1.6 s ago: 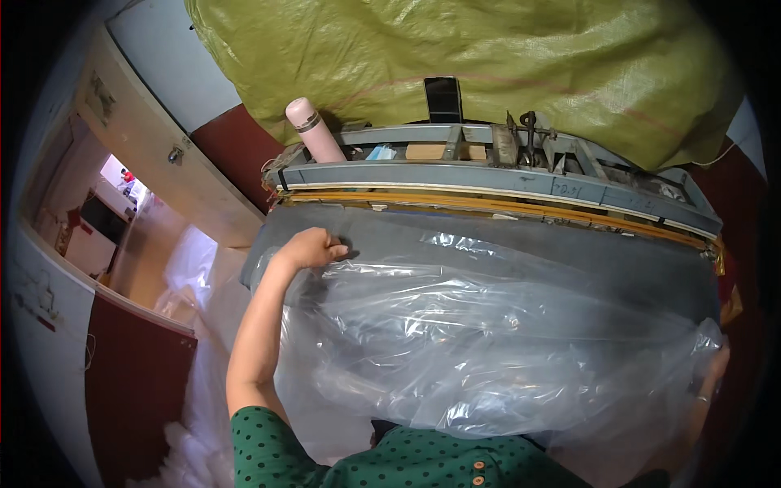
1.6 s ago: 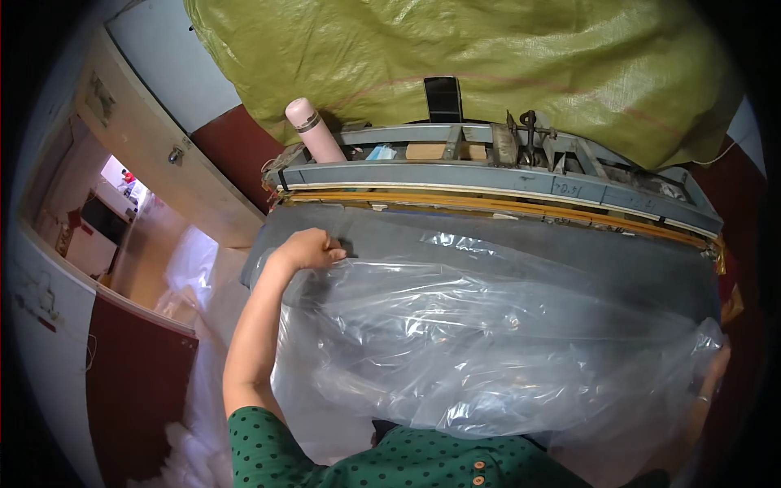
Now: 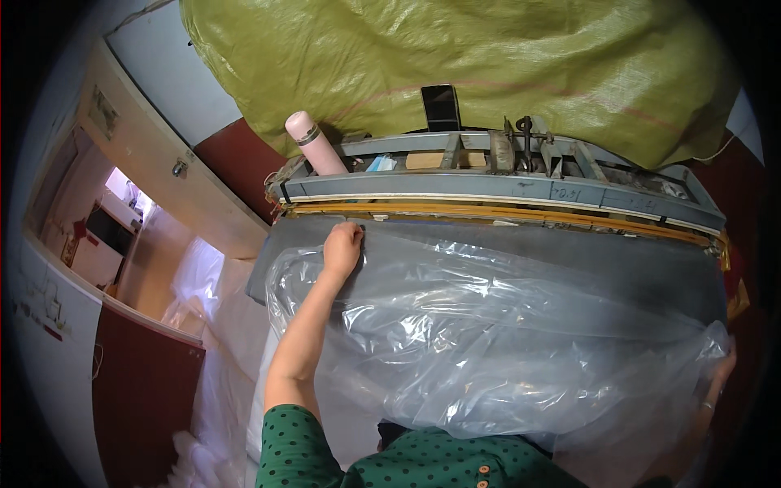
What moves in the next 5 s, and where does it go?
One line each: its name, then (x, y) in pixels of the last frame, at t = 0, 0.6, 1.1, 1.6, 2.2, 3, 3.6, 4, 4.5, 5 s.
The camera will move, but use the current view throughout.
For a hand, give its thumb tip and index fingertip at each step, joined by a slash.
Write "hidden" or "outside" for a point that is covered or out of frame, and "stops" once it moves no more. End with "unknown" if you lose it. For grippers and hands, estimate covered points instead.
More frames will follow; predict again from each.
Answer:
clear plastic bag: (488, 335) (501, 351) (548, 340) (549, 301) (542, 307) (539, 342) (661, 444) (696, 449) (630, 437) (630, 437)
left hand: (358, 234)/(355, 231) (356, 222)/(353, 224) (297, 223)/(298, 227) (300, 206)/(301, 214) (295, 211)/(294, 211) (258, 288)/(256, 286) (507, 399)/(511, 397) (588, 444)/(600, 438) (390, 368)/(389, 363) (279, 345)/(277, 336)
right hand: (731, 340)/(729, 335) (735, 339)/(735, 342) (706, 267)/(706, 272) (697, 241)/(698, 246) (702, 246)/(703, 248) (541, 386)/(543, 370) unknown

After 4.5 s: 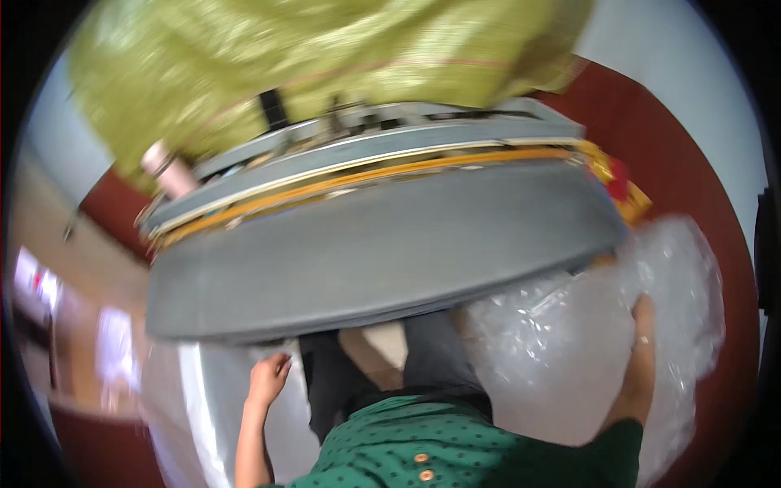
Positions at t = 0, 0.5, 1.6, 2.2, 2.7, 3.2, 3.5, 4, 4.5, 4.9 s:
clear plastic bag: (238, 409) (240, 415) (226, 410) (215, 419) (212, 410) (406, 369) (299, 312) (377, 270) (354, 295) (269, 315)
left hand: (291, 362)/(289, 357) (196, 379)/(192, 371) (359, 405)/(361, 405) (311, 374)/(303, 367) (229, 396)/(227, 390) (264, 387)/(267, 381) (79, 289)/(76, 293) (184, 276)/(170, 266) (154, 288)/(148, 287) (142, 332)/(135, 328)
right hand: (640, 304)/(642, 301) (461, 215)/(466, 215) (303, 383)/(289, 372) (335, 368)/(340, 364) (425, 333)/(420, 329) (698, 238)/(698, 226) (551, 214)/(550, 213) (622, 163)/(624, 150) (560, 224)/(577, 210) (538, 190)/(549, 179)

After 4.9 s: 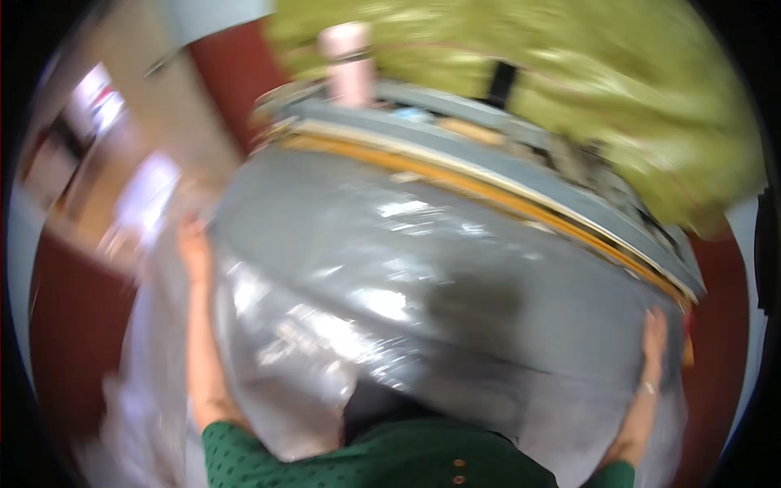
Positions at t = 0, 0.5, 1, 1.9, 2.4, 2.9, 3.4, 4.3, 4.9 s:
clear plastic bag: (390, 305) (340, 328) (340, 328) (409, 362) (523, 346) (519, 326) (514, 321) (420, 336) (426, 330)
clear plastic sheet: hidden outside (242, 479) (390, 312) (574, 338) (549, 323) (547, 317) (415, 324) (430, 319)
left hand: (196, 231)/(187, 221) (205, 457)/(202, 458) (173, 459)/(172, 457) (192, 5)/(206, 9) (450, 214)/(443, 225) (418, 237)/(412, 242) (420, 241)/(414, 245) (147, 272)/(148, 269) (258, 242)/(250, 214)
right hand: (648, 309)/(657, 303) (654, 254)/(664, 247) (664, 265)/(671, 256) (603, 386)/(605, 381) (705, 360)/(703, 354) (662, 348)/(666, 351) (659, 309)/(666, 315) (668, 308)/(669, 312) (674, 328)/(675, 333)

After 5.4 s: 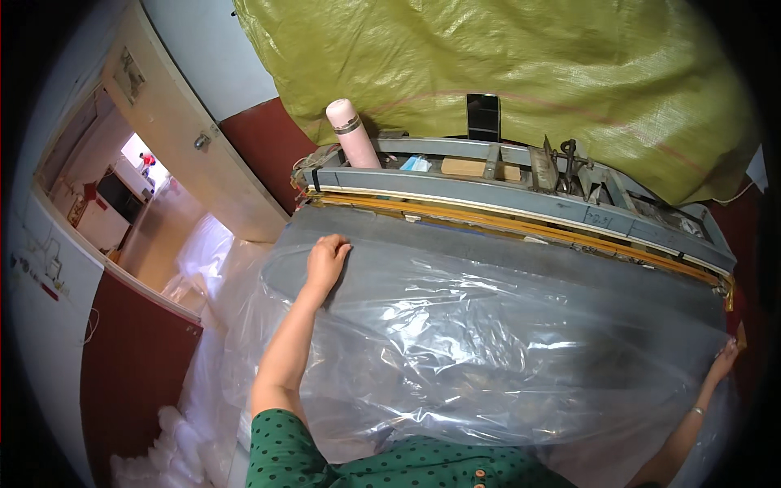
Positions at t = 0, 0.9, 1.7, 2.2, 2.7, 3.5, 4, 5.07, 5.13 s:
clear plastic bag: (470, 354) (534, 326) (537, 318) (535, 317) (535, 318) (443, 343) (464, 380) (539, 375) (539, 374)
clear plastic sheet: (464, 342) (540, 308) (543, 301) (541, 300) (542, 301) hidden hidden hidden hidden
left hand: (345, 248)/(343, 242) (319, 204)/(320, 210) (320, 197)/(322, 203) (320, 198)/(322, 203) (311, 201)/(311, 202) (275, 253)/(272, 252) (337, 373)/(336, 370) (300, 247)/(285, 234) (304, 243)/(291, 233)
right hand: (730, 339)/(727, 342) (712, 284)/(712, 290) (715, 280)/(711, 287) (713, 281)/(711, 283) (715, 286)/(717, 286) (461, 234)/(466, 208) (588, 275)/(593, 278) (727, 354)/(726, 361) (726, 357)/(726, 363)

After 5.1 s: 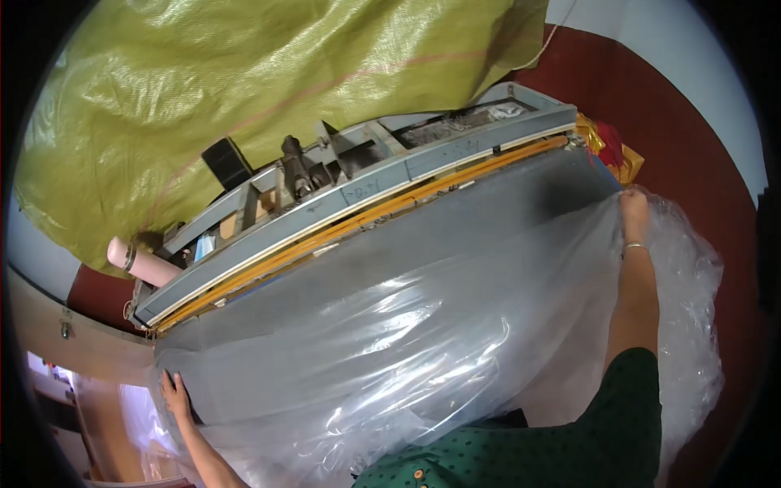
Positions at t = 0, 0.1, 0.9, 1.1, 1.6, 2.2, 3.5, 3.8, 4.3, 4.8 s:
clear plastic bag: (421, 360) (421, 358) (418, 341) (427, 359) (399, 382) (393, 381) (373, 363) (384, 354) (392, 320) (392, 318)
left hand: (179, 376)/(162, 373) (179, 371)/(165, 369) (436, 427)/(439, 407) (396, 469)/(400, 453) (345, 436)/(340, 430) (316, 467)/(310, 455) (218, 336)/(212, 331) (178, 322)/(180, 322) (165, 329)/(169, 333) (164, 327)/(163, 330)
right hand: (625, 188)/(629, 193) (625, 191)/(630, 194) (613, 184)/(616, 190) (615, 187)/(617, 188) (617, 181)/(620, 180) (617, 180)/(622, 180) (630, 186)/(630, 184) (638, 165)/(639, 165) (554, 139)/(555, 143) (568, 139)/(569, 141)

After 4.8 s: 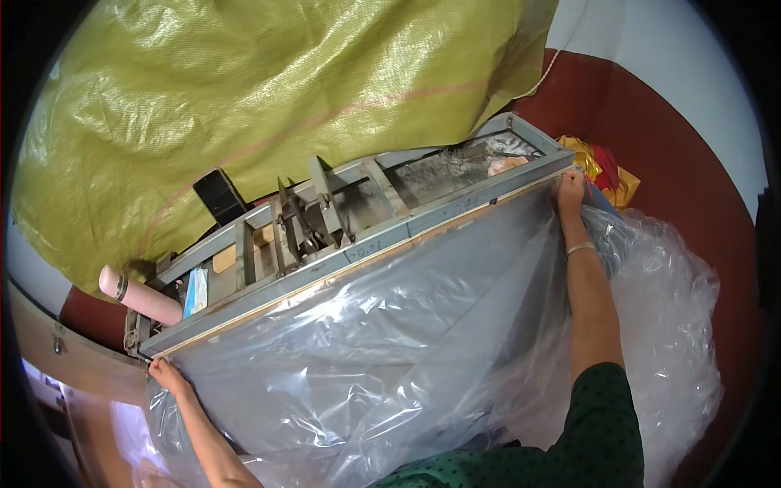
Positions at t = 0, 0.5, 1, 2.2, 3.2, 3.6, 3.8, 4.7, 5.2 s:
clear plastic bag: (390, 360) (354, 397) (340, 433) (411, 410) (414, 386) (392, 360) (391, 357) (422, 392) (388, 454)
left hand: (160, 357)/(159, 359) (162, 369)/(162, 369) (150, 419)/(132, 416) (262, 377)/(256, 379) (175, 357)/(179, 356) (181, 341)/(185, 347) (180, 340)/(182, 346) (249, 373)/(249, 376) (281, 415)/(278, 416)
right hand: (566, 171)/(566, 172) (535, 146)/(539, 141) (254, 389)/(265, 383) (624, 226)/(626, 221) (597, 186)/(591, 189) (545, 173)/(546, 178) (547, 173)/(550, 178) (653, 233)/(654, 227) (381, 361)/(363, 336)

